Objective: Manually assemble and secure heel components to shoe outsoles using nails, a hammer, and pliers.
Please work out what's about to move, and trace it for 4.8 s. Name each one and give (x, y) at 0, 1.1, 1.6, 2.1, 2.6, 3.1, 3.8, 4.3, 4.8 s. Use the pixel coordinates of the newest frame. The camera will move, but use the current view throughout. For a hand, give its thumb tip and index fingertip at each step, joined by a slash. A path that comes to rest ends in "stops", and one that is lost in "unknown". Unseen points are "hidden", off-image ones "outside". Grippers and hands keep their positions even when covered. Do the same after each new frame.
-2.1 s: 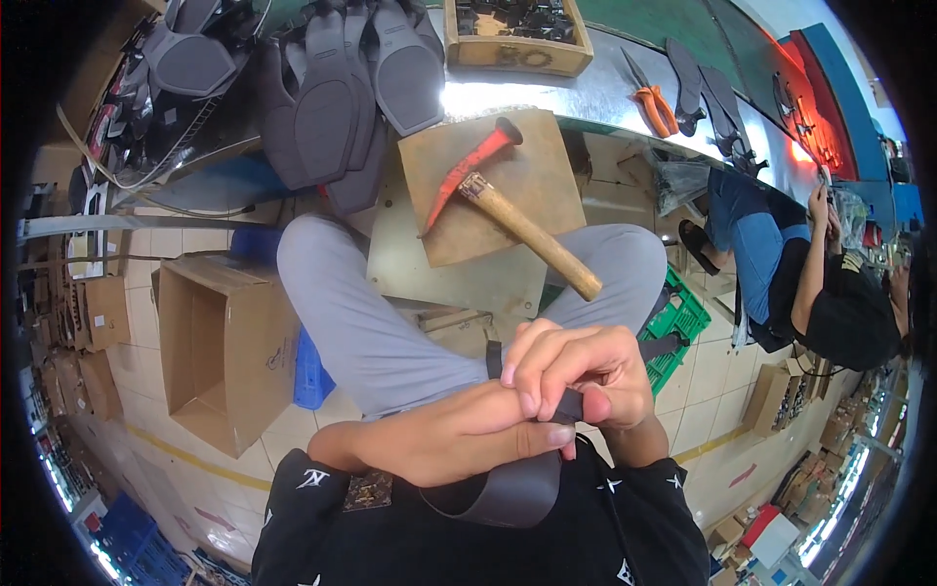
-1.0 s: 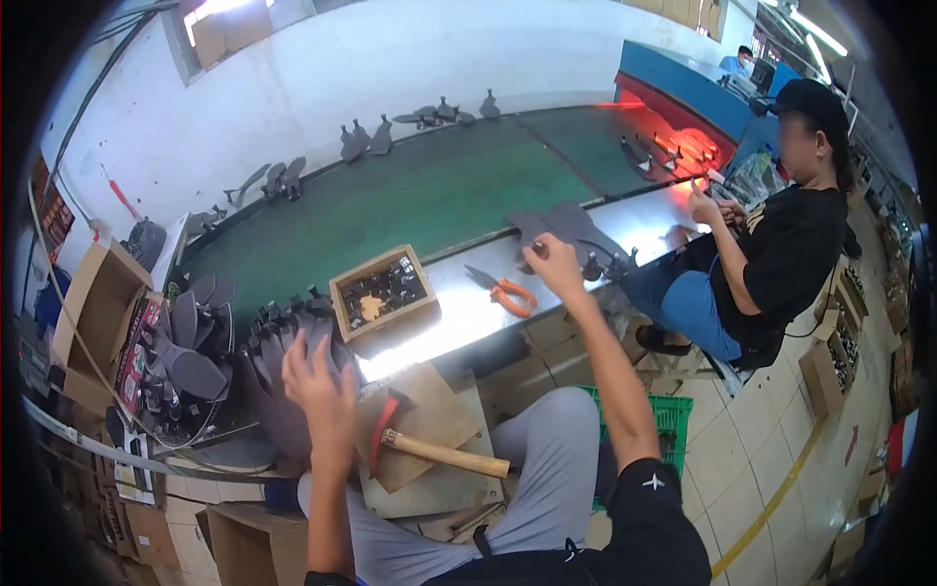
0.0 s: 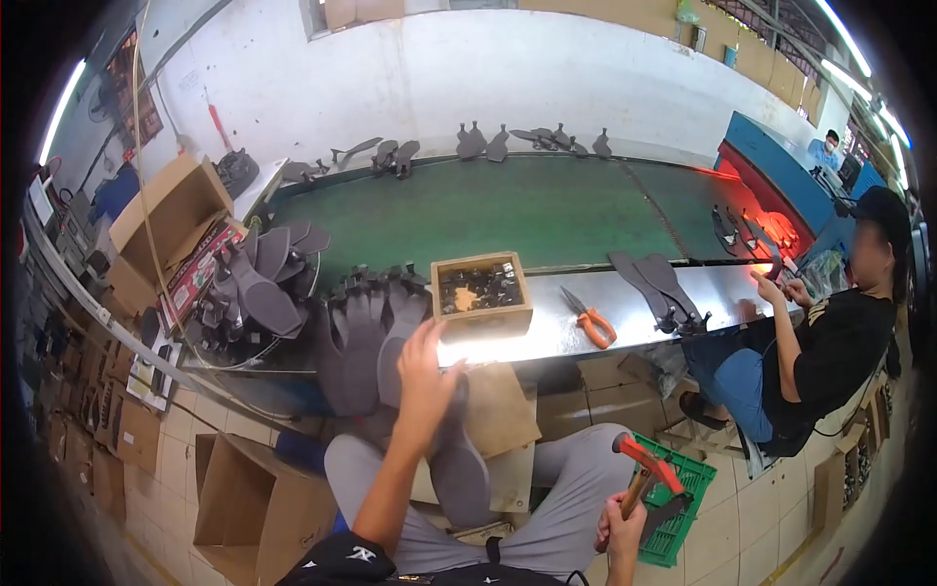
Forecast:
red-headed hammer with wooden handle: (638, 486) (547, 370) (499, 353) (466, 389) (504, 410) (524, 409) (475, 436) stops
dark gray heeled outsole: (455, 454) (455, 454) (467, 459) (472, 462) (470, 462) (468, 462) (458, 554) outside outside
small black heel tip with pin: hidden (486, 397) (463, 392) (465, 393) (466, 393) (470, 428) (478, 498) (496, 574) (483, 575)
left hand: (465, 358)/(442, 325) (475, 409)/(465, 390) (463, 404)/(460, 387) (472, 409)/(461, 388) (468, 405)/(467, 389) (474, 419)/(426, 356) (479, 519)/(485, 525) outside outside
right hand: (608, 500)/(610, 500) (495, 401)/(496, 387) (473, 393)/(479, 388) (471, 404)/(471, 389) (511, 446)/(507, 413) (523, 453)/(532, 410) (502, 454)/(488, 424) outside/(489, 554) (481, 584)/(473, 557)

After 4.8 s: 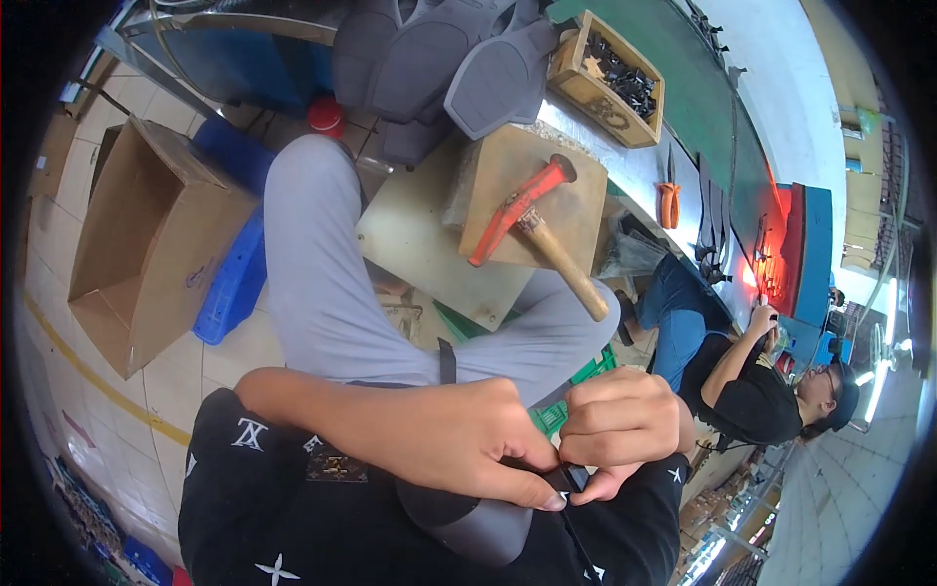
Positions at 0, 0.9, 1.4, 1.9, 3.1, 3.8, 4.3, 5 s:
orange-handled pliers: (668, 193) (668, 193) (668, 193) (665, 183) (593, 382) (598, 390) stops
dark gray heeled outsole: (480, 513) (499, 459) (500, 445) stops
small black heel tip with pin: (574, 478) (552, 378) (547, 372) (565, 384) (543, 357) (542, 362) stops
left hand: (544, 511)/(525, 492) (559, 418)/(508, 423) (555, 406)/(536, 413) (571, 418)/(549, 428) (550, 395)/(527, 395) unknown
right hand: (565, 489)/(564, 446) (683, 244)/(656, 249) (621, 330)/(640, 280) (660, 195)/(666, 195) (614, 429)/(602, 403) (611, 435)/(601, 409) stops

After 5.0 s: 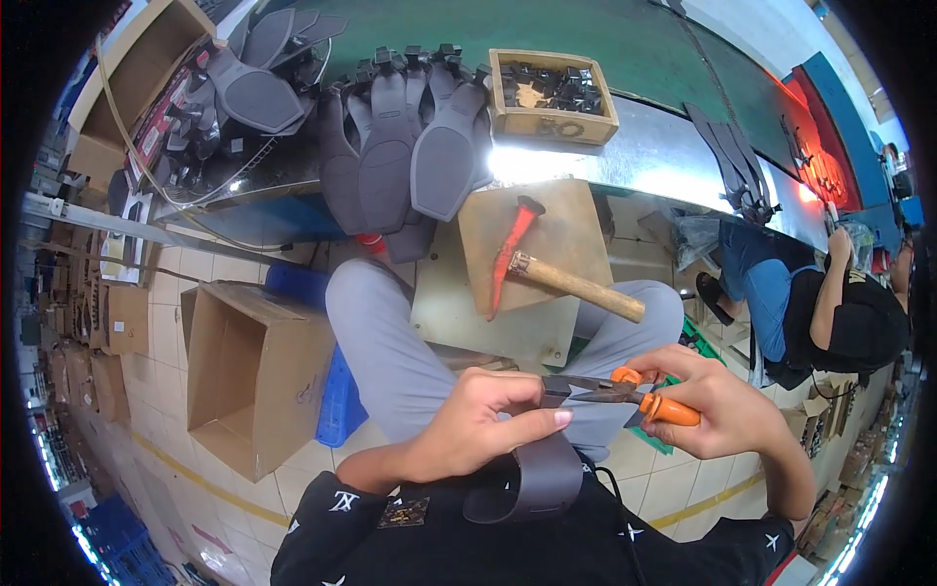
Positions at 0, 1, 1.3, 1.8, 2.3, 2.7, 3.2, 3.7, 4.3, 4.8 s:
red-headed hammer with wooden handle: (550, 275) (550, 275) (550, 275) (550, 275) (550, 275) (550, 275) (537, 269) (673, 394) (700, 343) (725, 249)
orange-handled pliers: (625, 393) (612, 399) (612, 394) (671, 217) (681, 152) stops
dark gray heeled outsole: (539, 469) (537, 472) (536, 468) (489, 383) (453, 140) stops
dark gray heeled outsole: hidden hidden hidden hidden (713, 146) (744, 126) (506, 310) (580, 290) stops
small black heel tip with pin: (555, 385) (549, 387) (546, 378) (490, 283) hidden hidden hidden hidden hidden hidden
small black heel tip with pin: hidden hidden hidden hidden hidden hidden hidden hidden (603, 89) (644, 240)
left hand: (565, 418)/(518, 428) (561, 417)/(513, 424) (557, 410)/(516, 417) (501, 310)/(513, 293) (415, 92)/(381, 51) (488, 98)/(448, 27) (500, 207)/(384, 86) (562, 86)/(552, 57) (605, 78)/(595, 85) (615, 248)/(604, 238)
right hand: (654, 435)/(641, 408) (647, 439)/(632, 423) (645, 435)/(631, 420) (668, 257)/(674, 246) (732, 164)/(752, 171) (754, 101)/(744, 109) (560, 292)/(600, 230) (650, 398)/(658, 393) (670, 341)/(674, 330) (650, 262)/(659, 242)

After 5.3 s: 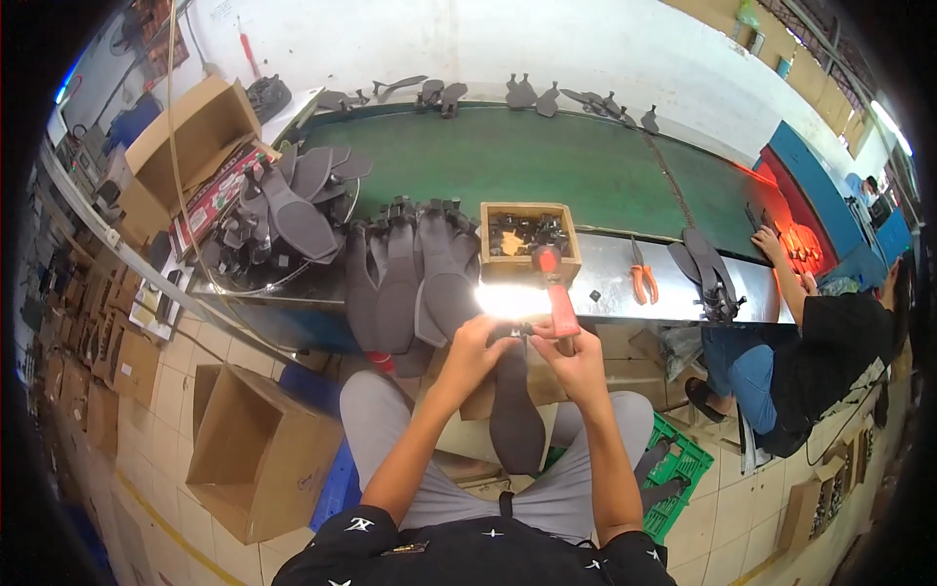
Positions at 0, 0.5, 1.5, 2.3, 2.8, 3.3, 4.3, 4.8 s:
red-headed hammer with wooden handle: (561, 311) (517, 331) (610, 374) (560, 348) (529, 378) (529, 378) (529, 378) (522, 372)
dark gray heeled outsole: (514, 407) (517, 414) (518, 414) (515, 477) (489, 529) (452, 522) (370, 281) (370, 281)
dark gray heeled outsole: hidden hidden hidden hidden hidden hidden (706, 257) (509, 369)
small black heel tip with pin: (520, 331) (513, 335) (500, 343) (529, 397) (537, 483) (548, 485) hidden hidden
left hand: (511, 339)/(506, 323) (515, 351)/(509, 330) (516, 357)/(496, 304) (524, 418)/(530, 405) (530, 510)/(548, 509) (535, 520)/(538, 522) (392, 258)/(387, 233) (499, 366)/(458, 288)
right hand: (533, 343)/(536, 332) (533, 349)/(527, 332) (577, 402)/(588, 362) (571, 381)/(575, 348) (531, 482)/(518, 456) (539, 497)/(527, 471) (708, 229)/(704, 239) (521, 374)/(566, 339)

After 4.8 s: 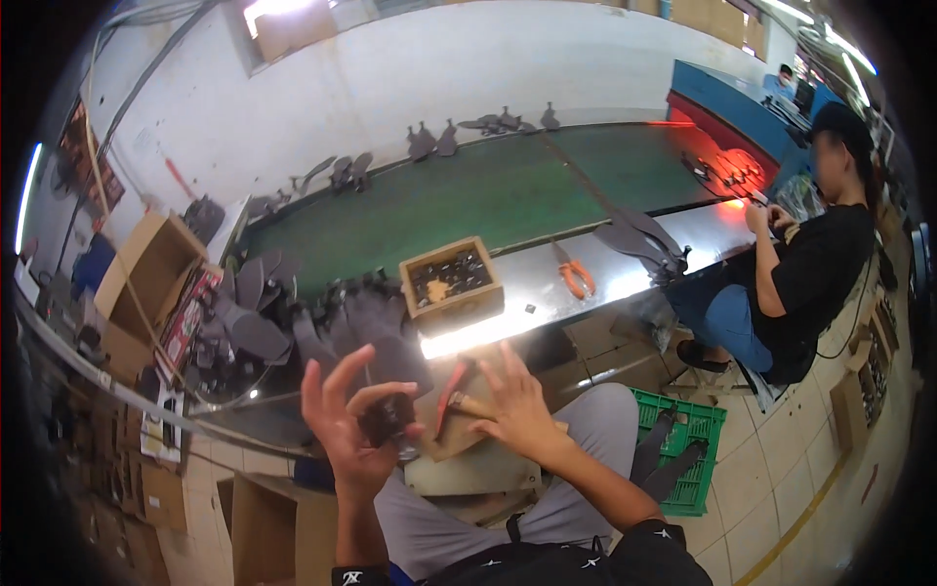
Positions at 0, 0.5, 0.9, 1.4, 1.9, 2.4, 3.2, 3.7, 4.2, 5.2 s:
red-headed hammer with wooden handle: (471, 406) (605, 470) (598, 446) (581, 342) (510, 328) (468, 340) (539, 341) (519, 374) (471, 400) (480, 407)
orange-handled pliers: (571, 271) (571, 271) (571, 271) (571, 271) (571, 271) (571, 271) (571, 271) (571, 271) (571, 271) (539, 452)
dark gray heeled outsole: (392, 415) (485, 435) (485, 435) (485, 435) (470, 427) (474, 431) (483, 430) (485, 435) (473, 524) (480, 534)
small black heel tip with pin: (530, 308) (530, 308) (514, 307) (525, 365) (460, 357) (463, 358) (466, 360) (468, 368) (474, 455) (478, 469)
left hand: (404, 413)/(343, 360) (471, 335)/(453, 317) (514, 301)/(510, 301) (520, 374)/(518, 367) (464, 367)/(448, 353) (471, 360)/(462, 346) (483, 371)/(445, 323) (487, 379)/(462, 338) (479, 479)/(477, 482) (482, 491)/(474, 496)
right hand: (467, 409)/(487, 365) (596, 489)/(609, 480) (575, 464)/(579, 446) (529, 371)/(529, 357) (483, 361)/(485, 355) (473, 358)/(472, 343) (538, 384)/(539, 345) (523, 389)/(520, 351) (506, 408)/(488, 391) (584, 475)/(567, 466)

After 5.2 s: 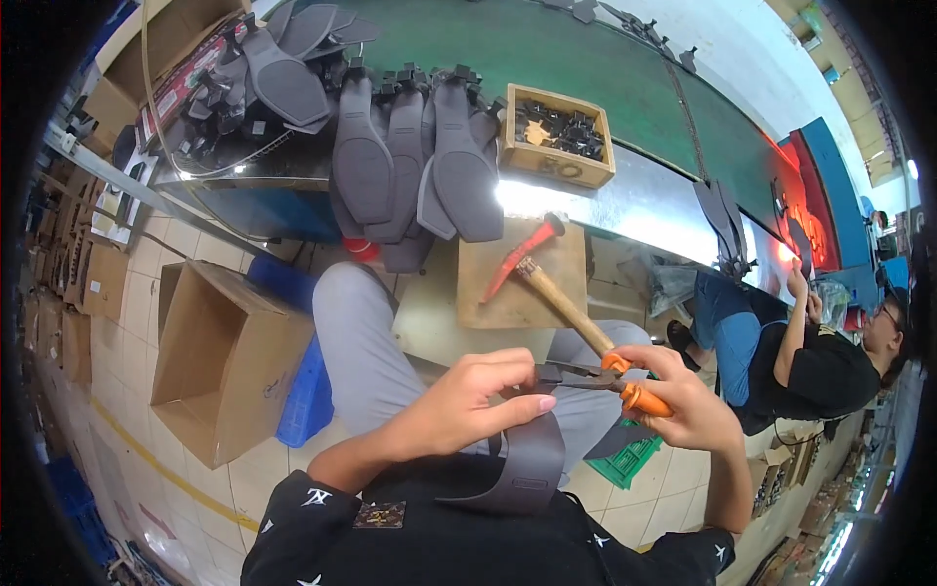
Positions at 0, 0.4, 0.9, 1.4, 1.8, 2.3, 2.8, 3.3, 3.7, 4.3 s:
orange-handled pliers: (608, 379) (608, 383) (606, 388) (602, 396) (598, 402) (670, 207) (680, 223) stops
dark gray heeled outsole: (524, 459) (523, 463) (523, 462) (516, 467) (512, 469) (511, 515) (473, 235) (460, 183) (472, 180) (454, 172)
stack of dark gray outsoles: (411, 161) (411, 161) (411, 161) (411, 161) (411, 161) (411, 161) (411, 161) (420, 162) (435, 159) (427, 145)
small black heel tip with pin: (548, 374) (542, 376) (540, 377) (534, 378) (530, 379) (536, 430) hidden hidden hidden hidden
left hand: (548, 406)/(525, 403) (545, 409)/(515, 408) (544, 412)/(513, 410) (537, 411)/(503, 414) (531, 411)/(504, 415) (532, 465)/(504, 465) (379, 149)/(344, 133) (398, 120)/(377, 143) (418, 118)/(406, 145) (411, 125)/(414, 123)
right hand: (633, 424)/(624, 407) (636, 427)/(623, 400) (632, 431)/(626, 406) (643, 441)/(619, 422) (639, 448)/(616, 426) (664, 224)/(672, 216) (477, 168)/(456, 192) (457, 142)/(504, 154) (468, 143)/(514, 153) (457, 125)/(494, 138)

